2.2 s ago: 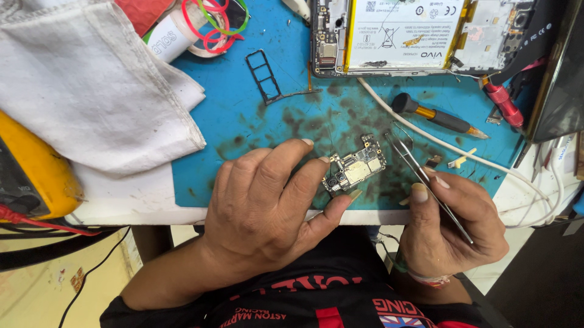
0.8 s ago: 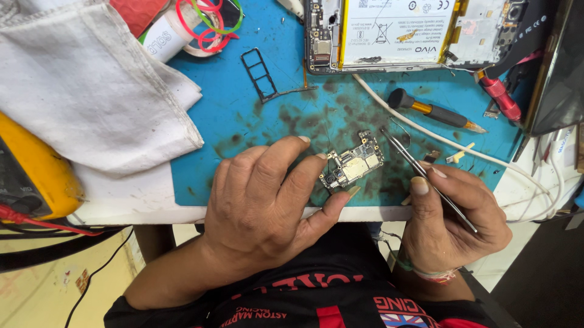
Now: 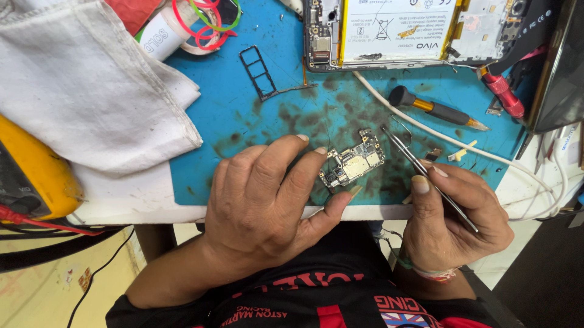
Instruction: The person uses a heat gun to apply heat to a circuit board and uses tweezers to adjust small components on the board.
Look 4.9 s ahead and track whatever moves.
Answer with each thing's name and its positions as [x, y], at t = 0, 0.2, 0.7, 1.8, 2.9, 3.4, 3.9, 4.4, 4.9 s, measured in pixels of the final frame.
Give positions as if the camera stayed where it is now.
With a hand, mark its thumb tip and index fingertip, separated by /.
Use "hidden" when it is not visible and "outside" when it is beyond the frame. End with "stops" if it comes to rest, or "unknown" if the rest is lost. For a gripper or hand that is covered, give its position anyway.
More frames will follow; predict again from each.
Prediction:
small phone circuit board: [353, 164] [353, 164] [353, 164] [351, 166] [352, 166] [352, 166] [351, 165] [351, 166] [364, 160]
curved metal tweezers: [431, 179] [430, 180] [431, 182] [415, 192] stops
left hand: [344, 190]/[319, 151] [342, 190]/[318, 152] [343, 190]/[317, 156] [342, 193]/[316, 159] [344, 193]/[315, 160] [344, 193]/[315, 160] [343, 194]/[315, 160] [343, 192]/[315, 159] [363, 188]/[349, 148]
right hand: [422, 175]/[433, 176] [421, 175]/[434, 174] [422, 178]/[436, 177] [408, 186]/[421, 184] [410, 187]/[423, 188] [408, 187]/[421, 184] stops

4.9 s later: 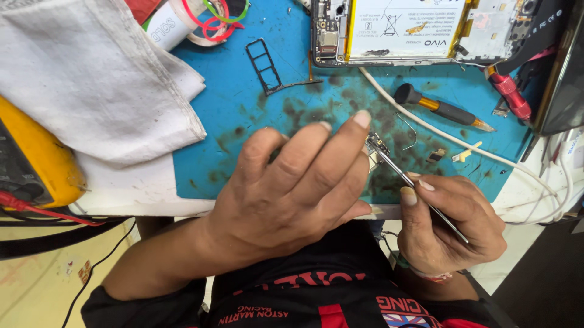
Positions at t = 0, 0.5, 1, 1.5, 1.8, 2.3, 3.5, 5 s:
small phone circuit board: [368, 159] [374, 155] [375, 154] [376, 154] [378, 155] [379, 154] [378, 153] [371, 168]
curved metal tweezers: [419, 192] [420, 193] [420, 191] [421, 191] [422, 192] [427, 193] [426, 191] [432, 195]
left hand: [366, 188]/[353, 147] [384, 215]/[354, 145] [387, 214]/[357, 141] [388, 210]/[352, 145] [390, 209]/[354, 144] [387, 205]/[354, 143] [386, 201]/[354, 144] [350, 193]/[343, 168]

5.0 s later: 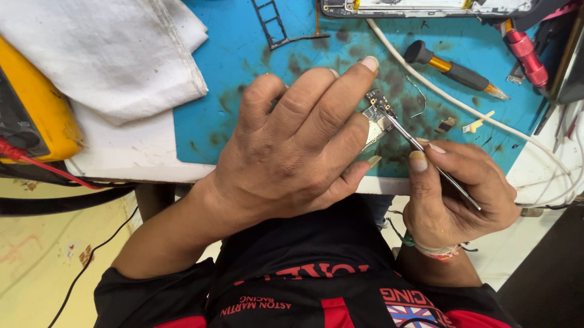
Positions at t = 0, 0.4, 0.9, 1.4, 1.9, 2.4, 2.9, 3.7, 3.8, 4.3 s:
small phone circuit board: [370, 127] [368, 126] [368, 124] [367, 124] [367, 123] [368, 122] [363, 123] [384, 112] stops
curved metal tweezers: [432, 159] [430, 158] [431, 156] [429, 156] [428, 156] [432, 157] [463, 162] [452, 144] [452, 143] [446, 147]
left hand: [349, 154]/[342, 127] [342, 152]/[337, 129] [338, 148]/[334, 129] [334, 145]/[331, 134] [333, 141]/[331, 132] [333, 140]/[332, 133] [329, 140]/[332, 121] [354, 126]/[366, 117] [355, 125]/[368, 116] [352, 124]/[372, 115]
right hand: [419, 149]/[433, 153] [417, 148]/[429, 153] [419, 148]/[429, 153] [416, 147]/[427, 152] [415, 148]/[427, 152] [420, 148]/[432, 154] [456, 156]/[476, 154] [432, 136]/[451, 128] [436, 135]/[454, 129] [435, 144]/[454, 140]

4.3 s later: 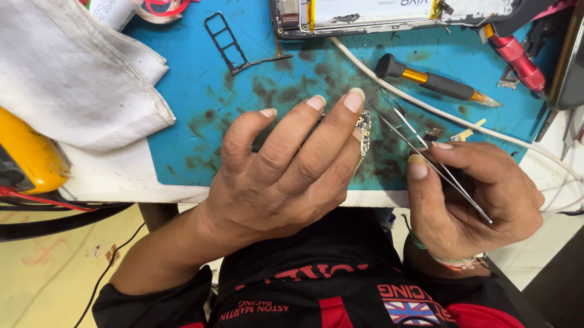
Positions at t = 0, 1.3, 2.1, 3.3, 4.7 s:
curved metal tweezers: [434, 162] [467, 182] [433, 183] [428, 182] [428, 184]
right hand: [423, 159]/[443, 154] [469, 174]/[486, 174] [410, 167]/[421, 162] [401, 164]/[411, 160] [404, 166]/[414, 163]

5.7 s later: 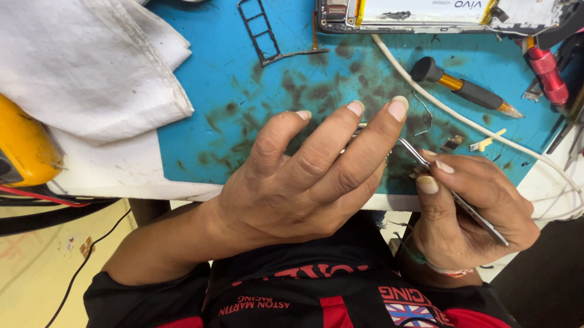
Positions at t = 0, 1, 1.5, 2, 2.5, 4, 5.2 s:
small phone circuit board: hidden hidden hidden hidden [382, 154] [380, 137] [383, 140]
curved metal tweezers: [452, 190] [450, 189] [450, 188] [451, 190] [454, 188] [451, 184] [461, 182]
left hand: [348, 154]/[340, 155] [343, 153]/[338, 155] [343, 154]/[338, 155] [343, 154]/[338, 157] [345, 158]/[345, 153] [365, 152]/[379, 121] [365, 156]/[381, 122]
right hand: [426, 169]/[439, 167] [424, 167]/[436, 167] [425, 166]/[437, 166] [426, 167]/[438, 166] [431, 167]/[444, 166] [427, 171]/[445, 169] [434, 166]/[452, 170]

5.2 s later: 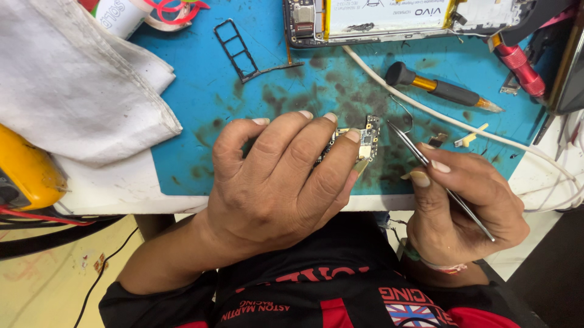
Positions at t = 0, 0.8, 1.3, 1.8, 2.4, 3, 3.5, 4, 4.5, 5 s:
curved metal tweezers: [443, 181] [443, 181] [441, 178] [442, 177] [442, 175] [440, 177] [439, 177] [443, 183] [429, 186] [426, 186]
right hand: [416, 167]/[433, 170] [421, 166]/[435, 167] [420, 162]/[436, 162] [418, 163]/[435, 163] [419, 162]/[433, 162] [417, 164]/[435, 165] [415, 163]/[431, 166] [418, 166]/[433, 168] [404, 172]/[421, 167] [399, 170]/[417, 167]

